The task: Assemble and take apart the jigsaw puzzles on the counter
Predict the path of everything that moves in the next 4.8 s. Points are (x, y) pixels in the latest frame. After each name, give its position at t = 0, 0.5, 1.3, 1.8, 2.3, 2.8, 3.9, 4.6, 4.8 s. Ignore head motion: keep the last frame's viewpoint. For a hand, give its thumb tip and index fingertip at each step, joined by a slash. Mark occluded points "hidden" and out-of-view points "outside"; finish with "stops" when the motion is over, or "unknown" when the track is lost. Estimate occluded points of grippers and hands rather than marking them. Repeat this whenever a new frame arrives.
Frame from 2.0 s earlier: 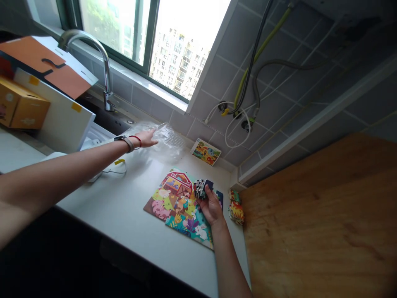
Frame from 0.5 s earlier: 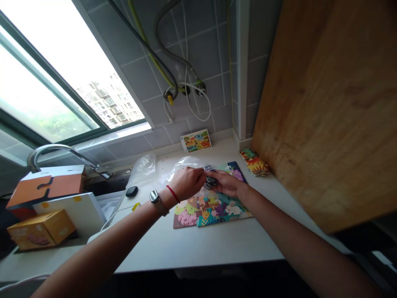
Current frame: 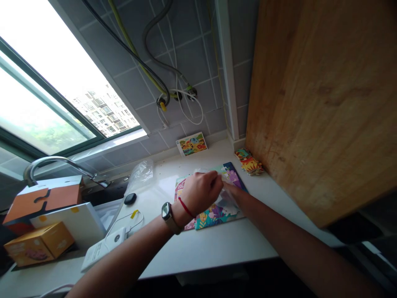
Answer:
clear plastic zip bag: (222, 195) (196, 184) (165, 171) stops
small bunch of jigsaw pieces: (202, 185) (195, 189) (161, 171) stops
teal jigsaw puzzle section with rabbit: (220, 211) (220, 211) (220, 211) (220, 211) (220, 211) (220, 211) (220, 211) (223, 203) (224, 203)
left hand: (220, 178)/(214, 191) (187, 161)/(182, 171) (154, 154)/(150, 155) (209, 236)/(208, 203) (198, 226)/(202, 198) (198, 222)/(200, 195) (199, 219)/(202, 206) (208, 210)/(206, 208) (212, 222)/(207, 207)

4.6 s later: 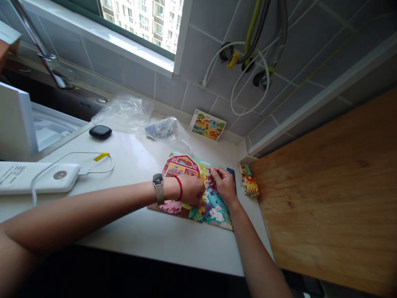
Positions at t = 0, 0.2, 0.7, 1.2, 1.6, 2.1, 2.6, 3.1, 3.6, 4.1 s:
teal jigsaw puzzle section with rabbit: (214, 205) (214, 205) (214, 205) (215, 206) (218, 209) (219, 209) (220, 205) (228, 184) (221, 204) (225, 190)
thick stack of colourful jigsaw pieces: hidden hidden hidden hidden hidden hidden (203, 201) (194, 164) (192, 167) (195, 175)
left hand: (201, 206)/(196, 201) (200, 220)/(198, 200) (194, 222)/(197, 203) (196, 211)/(197, 200) (210, 211)/(204, 204) (209, 215)/(209, 201) (205, 211)/(201, 200) (202, 166)/(193, 163) (199, 162)/(199, 164) (202, 166)/(204, 171)
right hand: (211, 168)/(208, 171) (210, 169)/(207, 172) (209, 169)/(207, 172) (210, 169)/(207, 172) (210, 169)/(207, 173) (217, 166)/(212, 169) (219, 167)/(212, 169) (196, 195)/(197, 178) (201, 179)/(205, 171) (200, 181)/(198, 164)

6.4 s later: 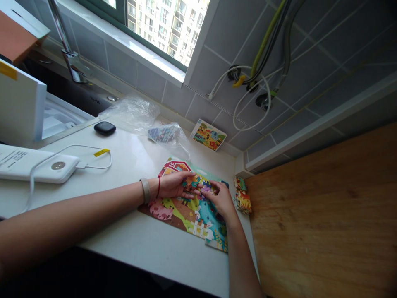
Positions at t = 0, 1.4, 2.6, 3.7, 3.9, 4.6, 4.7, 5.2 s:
teal jigsaw puzzle section with rabbit: (215, 220) (212, 221) (210, 217) (203, 211) stops
thick stack of colourful jigsaw pieces: (191, 184) (193, 184) (193, 183) (195, 180) (195, 182) (192, 174) stops
left hand: (197, 175)/(201, 181) (202, 185)/(200, 180) (198, 179)/(198, 180) (205, 194)/(200, 185) (203, 198)/(198, 187) (203, 187)/(194, 181) (202, 181)/(193, 178) (200, 178)/(192, 177)
right hand: (203, 191)/(208, 181) (198, 190)/(203, 175) (205, 197)/(207, 190) (205, 181)/(205, 182) (205, 181)/(205, 183) (207, 181)/(206, 177) (204, 183)/(204, 180) (204, 186)/(203, 190)

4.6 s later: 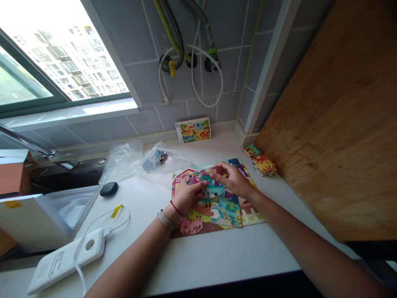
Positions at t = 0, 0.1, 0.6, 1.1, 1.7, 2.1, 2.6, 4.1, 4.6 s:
teal jigsaw puzzle section with rabbit: (223, 203) (224, 203) (223, 204) (223, 204) (224, 202) (225, 206) (223, 207) (216, 207) (220, 207)
left hand: (210, 183)/(201, 182) (206, 178)/(199, 180) (203, 177)/(197, 180) (204, 177)/(200, 179) (210, 184)/(206, 177) (210, 182)/(208, 176) (203, 179)/(202, 171) (204, 179)/(209, 178) (204, 181)/(203, 172)
right hand: (209, 176)/(210, 171) (208, 180)/(210, 174) (209, 183)/(214, 184) (210, 178)/(215, 181) (210, 174)/(215, 174) (209, 177)/(208, 183) (221, 202)/(214, 176) (207, 179)/(207, 172) (212, 193)/(208, 179)

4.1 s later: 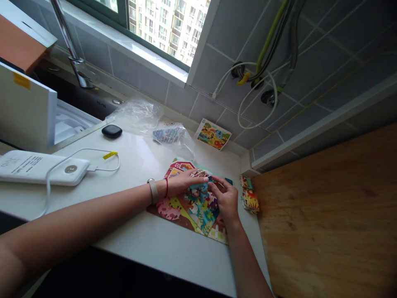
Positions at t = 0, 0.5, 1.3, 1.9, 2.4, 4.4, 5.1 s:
teal jigsaw puzzle section with rabbit: (203, 209) (202, 210) (203, 211) (203, 213) (202, 211) (207, 202) (209, 200)
left hand: (210, 181)/(210, 182) (206, 182)/(206, 174) (208, 174)/(206, 171) (203, 180)/(203, 170) (203, 179)/(203, 170) unknown
right hand: (209, 182)/(210, 176) (202, 196)/(205, 181) (211, 185)/(215, 185) (200, 236)/(198, 202) (198, 228)/(200, 205) (202, 186)/(206, 184) (207, 218)/(209, 204)

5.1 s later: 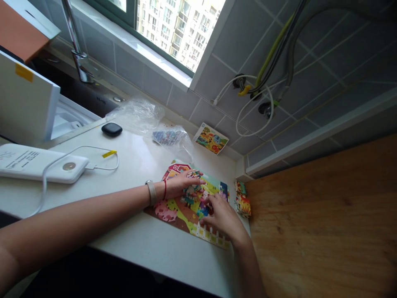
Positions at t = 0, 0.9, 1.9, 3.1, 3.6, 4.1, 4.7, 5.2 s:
teal jigsaw puzzle section with rabbit: (205, 204) (215, 203) hidden hidden hidden hidden hidden hidden
thick stack of colourful jigsaw pieces: (194, 179) (192, 180) (192, 186) (196, 180) (195, 174) (198, 183) (212, 177) (186, 143)
left hand: (207, 183)/(205, 175) (206, 181)/(204, 177) (205, 180)/(203, 178) (201, 169)/(197, 172) (199, 180)/(197, 166) (202, 185)/(202, 170) (197, 164)/(197, 169) (198, 173)/(199, 175)
right hand: (202, 221)/(205, 208) (216, 211)/(219, 198) (221, 201)/(222, 183) (198, 186)/(203, 180) (189, 184)/(196, 168) (189, 197)/(191, 178) (205, 179)/(210, 172) (178, 138)/(184, 143)

